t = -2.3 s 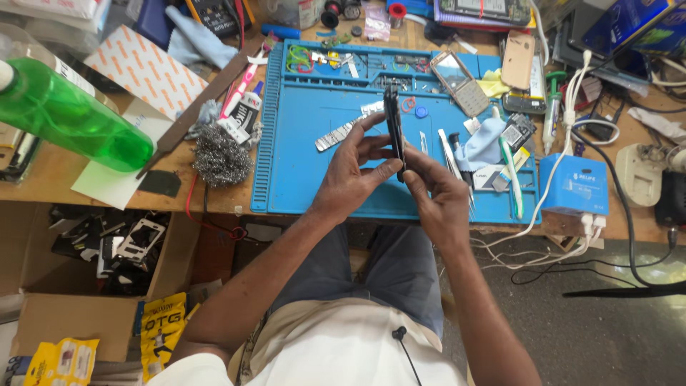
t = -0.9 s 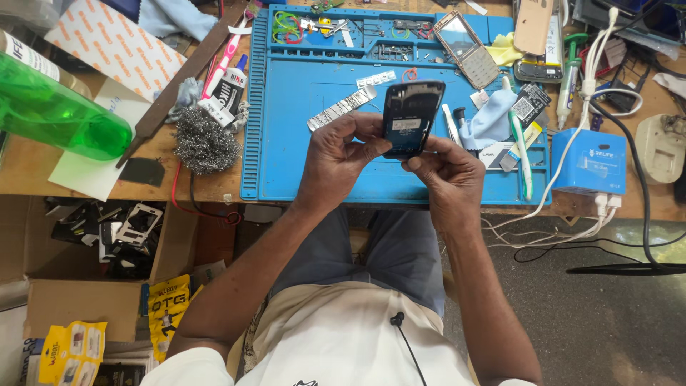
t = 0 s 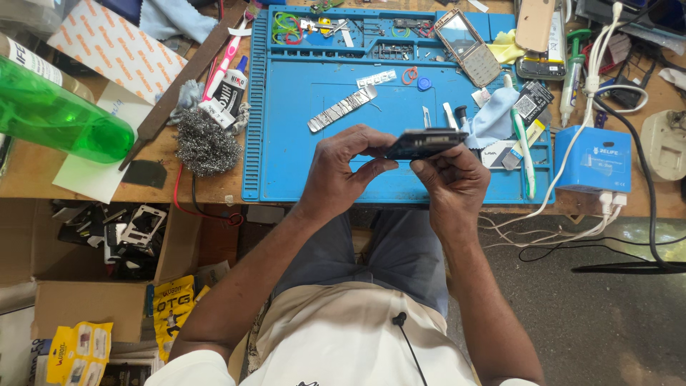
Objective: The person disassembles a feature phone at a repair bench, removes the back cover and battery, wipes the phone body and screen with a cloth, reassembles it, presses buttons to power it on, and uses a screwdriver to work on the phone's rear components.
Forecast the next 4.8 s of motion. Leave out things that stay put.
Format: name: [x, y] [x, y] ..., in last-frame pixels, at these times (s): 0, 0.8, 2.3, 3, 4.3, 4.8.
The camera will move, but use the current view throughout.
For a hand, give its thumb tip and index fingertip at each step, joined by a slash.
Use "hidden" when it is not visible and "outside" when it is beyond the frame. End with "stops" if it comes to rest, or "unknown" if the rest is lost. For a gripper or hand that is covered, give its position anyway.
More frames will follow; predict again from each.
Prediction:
black feature phone with exposed keypad: [420, 144] [372, 121] [403, 137] [400, 124] [381, 127] [357, 107]
left hand: [395, 166]/[396, 143] [380, 142]/[385, 118] [388, 157]/[394, 145] [387, 156]/[392, 149] [378, 139]/[377, 153] [372, 142]/[374, 134]
right hand: [412, 165]/[426, 152] [409, 169]/[416, 138] [409, 147]/[415, 117] [393, 165]/[399, 133] [393, 166]/[392, 157] [404, 162]/[413, 147]

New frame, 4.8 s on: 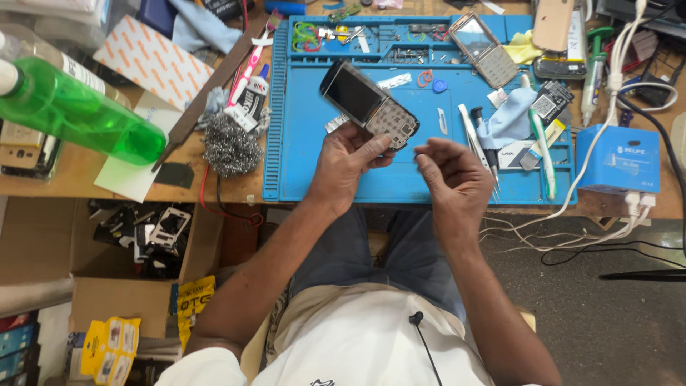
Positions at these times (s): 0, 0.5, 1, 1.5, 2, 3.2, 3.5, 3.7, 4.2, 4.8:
black feature phone with exposed keypad: [370, 105] [359, 133] [356, 138] [354, 138] [356, 136] [405, 155] [405, 142] [391, 150] [383, 140] [315, 130]
left hand: [385, 139]/[387, 131] [389, 151]/[385, 134] [389, 153]/[386, 139] [387, 154]/[381, 136] [387, 155]/[384, 138] [394, 164]/[397, 148] [375, 172]/[366, 126] [371, 158]/[374, 124] [378, 158]/[354, 107] [286, 110]/[319, 96]
right hand: [417, 158]/[427, 143] [409, 153]/[409, 146] [406, 153]/[406, 148] [402, 155]/[404, 149] [408, 152]/[406, 150] [416, 166]/[420, 149] [420, 181]/[421, 172] [413, 196]/[404, 188] [383, 185]/[392, 155] [576, 101]/[578, 84]

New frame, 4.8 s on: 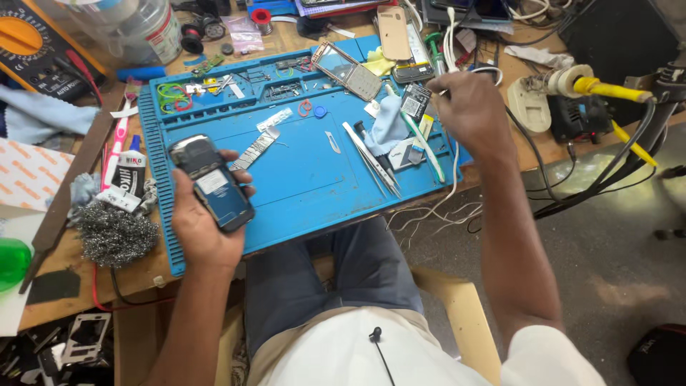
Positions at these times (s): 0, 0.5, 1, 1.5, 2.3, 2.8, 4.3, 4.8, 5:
black feature phone with exposed keypad: [211, 183] [264, 180] [210, 194] [209, 193] [248, 174] [282, 168] [297, 169] [273, 194] [299, 214]
white and black phone battery: [401, 154] [401, 154] [401, 154] [401, 154] [403, 135] [327, 179] hidden hidden hidden
green and white toothbrush: [419, 135] [419, 135] [419, 135] [398, 113] [410, 119] stops
left hand: [172, 173]/[206, 149] [246, 177]/[266, 153] [173, 189]/[202, 160] [176, 187]/[200, 160] [211, 161]/[248, 142] [246, 151]/[287, 135] [313, 198]/[313, 185] [289, 219]/[284, 194] [309, 239]/[308, 219]
right hand: [432, 94]/[428, 80] [358, 90]/[355, 62] [419, 74]/[421, 57] [402, 122]/[402, 102] [407, 144]/[401, 131] [352, 171]/[340, 136] [325, 201]/[320, 174] [459, 263]/[455, 252] [439, 249]/[437, 244]

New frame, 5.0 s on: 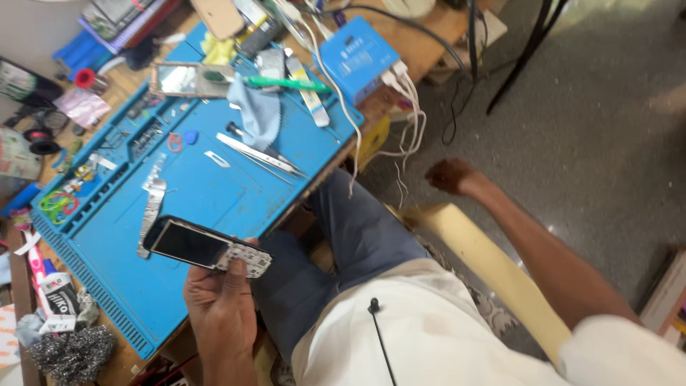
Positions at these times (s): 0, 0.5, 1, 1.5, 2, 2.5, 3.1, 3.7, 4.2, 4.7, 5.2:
black feature phone with exposed keypad: [207, 247] [264, 262] [452, 252] [342, 199] [355, 225] [335, 225] [357, 231] [252, 211] [266, 195] [333, 234] [318, 281]
white charging cable: hidden [436, 167] [420, 148] [411, 232] [403, 242] [388, 233] [400, 234] [338, 230] [363, 228] [470, 199] [468, 250]
left hand: [237, 261]/[226, 243] [287, 271]/[283, 254] [451, 276]/[464, 252] [362, 224]/[361, 203] [366, 245]/[367, 223] [345, 243]/[344, 217] [366, 250]/[365, 225] [279, 231]/[275, 210] [287, 216]/[286, 197] [350, 245]/[348, 226] [337, 271]/[323, 252]
right hand: [415, 178]/[413, 174] [434, 199]/[438, 193] [440, 194]/[428, 186] [445, 237]/[439, 189] [400, 115]/[426, 63] outside outside [352, 237]/[343, 225] [380, 268]/[392, 263] [652, 105]/[669, 112] [568, 100]/[547, 70]

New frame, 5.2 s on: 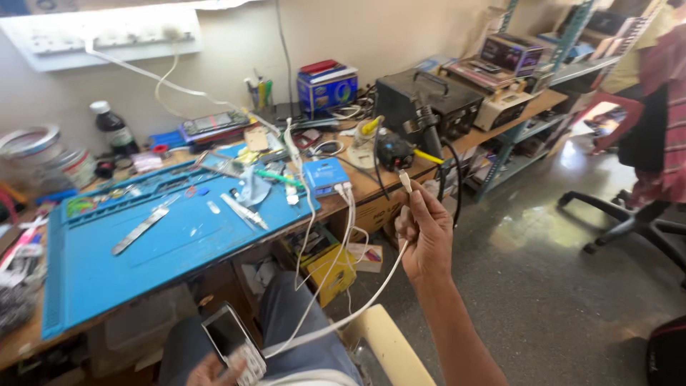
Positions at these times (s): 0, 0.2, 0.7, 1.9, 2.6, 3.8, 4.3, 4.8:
black feature phone with exposed keypad: [235, 345] [196, 332] [220, 293] [221, 308] [209, 314] [243, 279] [270, 264] [273, 266]
white charging cable: [367, 306] [357, 337] [296, 370] [269, 364] [272, 354] [286, 360] [276, 370] [273, 368]
left hand: [257, 337]/[252, 321] [212, 330]/[213, 312] [222, 298]/[227, 292] [224, 312]/[228, 309] [233, 314]/[222, 310] [263, 292]/[258, 281] [272, 307]/[259, 272] [269, 305]/[263, 277]
right hand: [420, 195]/[410, 180] [395, 201]/[387, 186] [286, 305]/[276, 290] [267, 327]/[262, 314] [276, 332]/[261, 320] [277, 309]/[274, 267] [277, 297]/[279, 256] [277, 300]/[273, 269]

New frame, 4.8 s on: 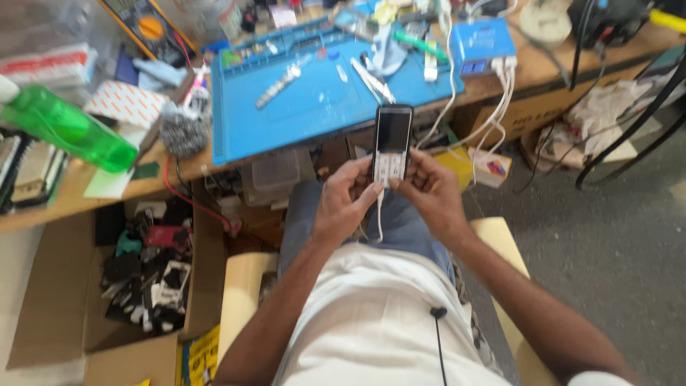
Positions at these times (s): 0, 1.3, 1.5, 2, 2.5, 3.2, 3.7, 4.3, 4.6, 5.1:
black feature phone with exposed keypad: [392, 146] [412, 154] [411, 155] [426, 150] [444, 136] [476, 120] [428, 112] [298, 96] [296, 84] [292, 87]
white charging cable: [375, 238] [390, 235] [392, 235] [397, 233] [413, 225] [433, 214] [431, 235] [318, 195] [318, 183] [311, 165]
light blue cleaning cloth: [387, 51] [387, 51] [387, 51] [387, 51] [387, 51] [387, 51] [387, 51] [397, 15] [443, 17] [283, 46]
left hand: [382, 182]/[380, 155] [410, 158]/[409, 132] [423, 152]/[416, 120] [404, 121]/[417, 113] [437, 154]/[438, 152] [428, 181]/[425, 155] [382, 115]/[423, 95] [282, 85]/[307, 81] [279, 82]/[305, 79] [114, 117]/[70, 101]
right hand: [389, 181]/[391, 149] [405, 182]/[406, 172] [406, 183]/[409, 177] [417, 177]/[416, 166] [436, 165]/[435, 151] [468, 152]/[469, 136] [439, 143]/[449, 103] outside [454, 8]/outside [285, 30]/[275, 16]

